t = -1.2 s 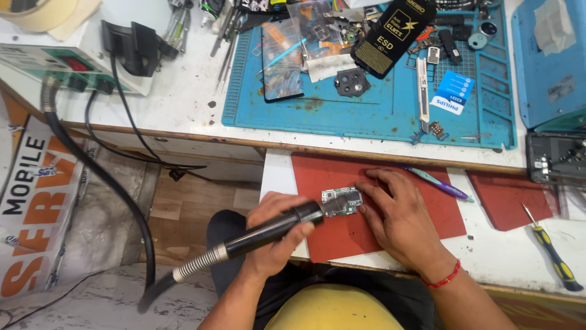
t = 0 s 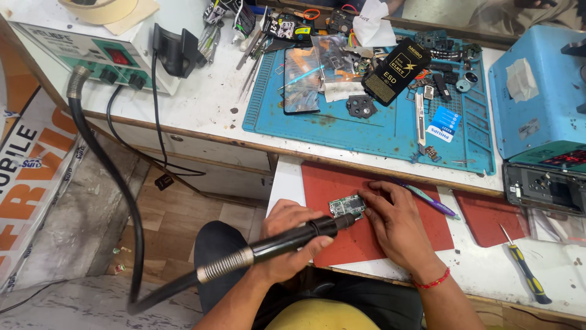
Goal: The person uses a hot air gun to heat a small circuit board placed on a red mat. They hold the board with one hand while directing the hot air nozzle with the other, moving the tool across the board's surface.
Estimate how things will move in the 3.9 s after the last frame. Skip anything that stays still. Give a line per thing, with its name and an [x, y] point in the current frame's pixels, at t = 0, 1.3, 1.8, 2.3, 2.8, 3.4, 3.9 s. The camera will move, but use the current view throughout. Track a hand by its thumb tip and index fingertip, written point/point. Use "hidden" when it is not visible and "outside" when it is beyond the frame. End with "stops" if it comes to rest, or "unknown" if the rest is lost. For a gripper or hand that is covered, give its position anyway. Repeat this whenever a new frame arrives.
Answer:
black hot air gun handpiece: [284, 243] [286, 241] [285, 239] [284, 234] [284, 237] [283, 242] [275, 234]
left hand: [331, 242]/[320, 217] [333, 240]/[322, 214] [330, 235]/[318, 209] [330, 232]/[316, 204] [330, 233]/[318, 208] [327, 237]/[317, 211] [319, 226]/[313, 210]
right hand: [368, 210]/[362, 190] [368, 210]/[362, 190] [367, 212]/[362, 191] [366, 213]/[363, 192] [359, 221]/[371, 205] [367, 211]/[366, 192] [368, 215]/[359, 192]

